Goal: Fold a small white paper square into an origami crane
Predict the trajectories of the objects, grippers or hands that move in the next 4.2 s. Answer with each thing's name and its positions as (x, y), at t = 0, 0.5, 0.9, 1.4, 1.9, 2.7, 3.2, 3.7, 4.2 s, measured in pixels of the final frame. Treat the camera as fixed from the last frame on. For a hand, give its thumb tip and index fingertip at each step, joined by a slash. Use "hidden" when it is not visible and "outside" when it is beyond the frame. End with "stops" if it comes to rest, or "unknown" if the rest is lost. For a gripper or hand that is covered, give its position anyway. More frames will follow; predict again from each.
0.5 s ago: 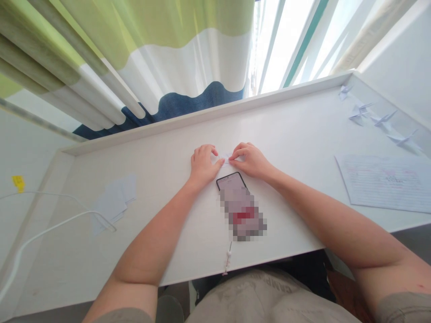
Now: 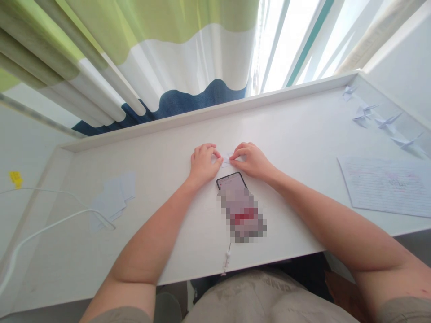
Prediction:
left hand: (221, 159)/(219, 160) (220, 158)/(220, 157) (218, 155)/(218, 158) (224, 162)/(220, 159) (223, 158)/(225, 159) (225, 159)/(226, 161) (227, 162)/(226, 161) (224, 158)/(227, 158) (225, 152)/(227, 152)
right hand: (231, 161)/(229, 163) (231, 162)/(228, 164) (230, 166)/(223, 165) (234, 164)/(226, 167) (235, 160)/(229, 161) (235, 161)/(228, 163) (234, 163)/(229, 165) (235, 162)/(225, 156) (233, 152)/(231, 152)

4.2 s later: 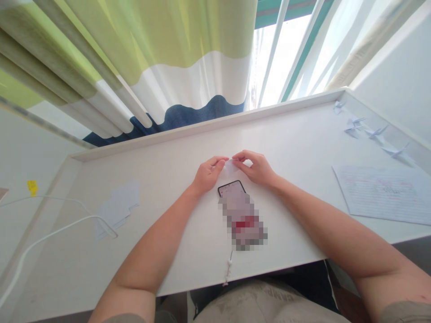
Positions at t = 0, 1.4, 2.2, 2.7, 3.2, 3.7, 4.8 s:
left hand: (226, 162)/(228, 162) (229, 166)/(226, 165) (230, 163)/(226, 164) (231, 162)/(227, 165) (233, 164)/(229, 168) (233, 167)/(229, 170) (235, 168)/(230, 169)
right hand: (233, 161)/(231, 162) (235, 166)/(232, 172) (231, 162)/(230, 163) (231, 162)/(231, 165) stops

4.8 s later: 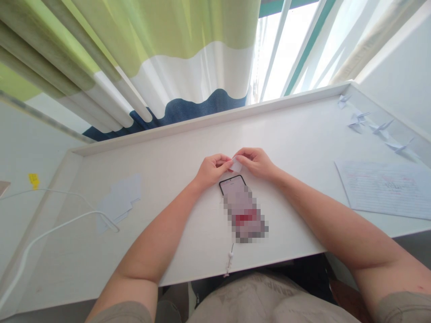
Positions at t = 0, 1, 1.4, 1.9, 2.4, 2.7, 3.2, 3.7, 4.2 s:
small white folded paper: (236, 165) (237, 168) (236, 167) (236, 165) (237, 164) (233, 154) (231, 155) (227, 154) (230, 156)
left hand: (237, 162)/(232, 164) (238, 167)/(233, 167) (237, 166)/(232, 167) (231, 155)/(235, 165) (236, 166)/(235, 164) (235, 158)/(230, 159) (232, 153)/(230, 160) (229, 153)/(227, 157) (235, 160)/(231, 159)
right hand: (237, 158)/(234, 162) (239, 160)/(237, 166) (237, 161)/(235, 165) (237, 157)/(238, 163) (234, 156)/(235, 160) (236, 151)/(235, 149) (234, 159)/(231, 149) (235, 158)/(227, 161) (232, 158)/(233, 159)

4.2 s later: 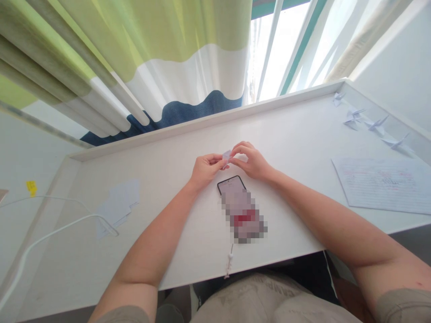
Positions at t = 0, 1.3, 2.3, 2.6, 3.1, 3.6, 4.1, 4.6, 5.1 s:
right hand: (229, 159)/(231, 160) (229, 158)/(236, 151) (228, 153)/(230, 156) stops

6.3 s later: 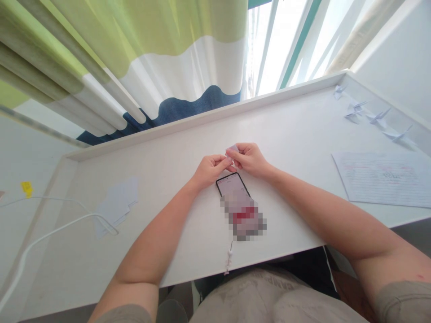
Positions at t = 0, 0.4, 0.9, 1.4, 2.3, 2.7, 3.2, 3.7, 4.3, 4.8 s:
small white folded paper: (232, 153) (233, 152) (233, 152) (232, 154) (230, 154) (228, 159) (229, 160) (230, 162) (229, 163) (230, 165)
left hand: (236, 159)/(234, 167) (236, 158)/(231, 168) (235, 160)/(235, 167) (236, 162)/(231, 170) (227, 163)/(229, 152) (226, 163)/(228, 155) (226, 161)/(224, 164) (226, 162)/(227, 156) (226, 163)/(227, 155) (227, 163)/(229, 162)
right hand: (225, 150)/(236, 162) (226, 148)/(235, 159) (226, 148)/(233, 158) (225, 154)/(236, 163) (228, 159)/(228, 149) (230, 161)/(227, 158) (233, 161)/(231, 160) (231, 158)/(228, 156) (230, 160)/(227, 158) (231, 160)/(230, 163)

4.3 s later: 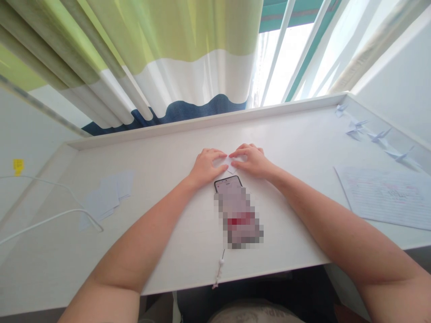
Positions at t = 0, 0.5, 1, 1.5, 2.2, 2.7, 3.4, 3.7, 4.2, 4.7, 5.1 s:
left hand: (227, 165)/(228, 158) (227, 165)/(229, 164) (229, 166)/(231, 166) (228, 167)/(231, 168) (227, 166)/(228, 169) (226, 166)/(225, 163) (226, 166)/(219, 165) (227, 166)/(220, 166) (226, 165)/(221, 164) (226, 166)/(226, 163) (228, 167)/(228, 168)
right hand: (231, 163)/(228, 160) (232, 163)/(230, 166) (236, 164)/(231, 160) (235, 165)/(233, 167) (235, 164)/(233, 166) (234, 166)/(229, 170) (238, 166)/(224, 166) (238, 166)/(224, 165) (238, 167)/(223, 165) (235, 165)/(230, 168) (235, 165)/(232, 169)

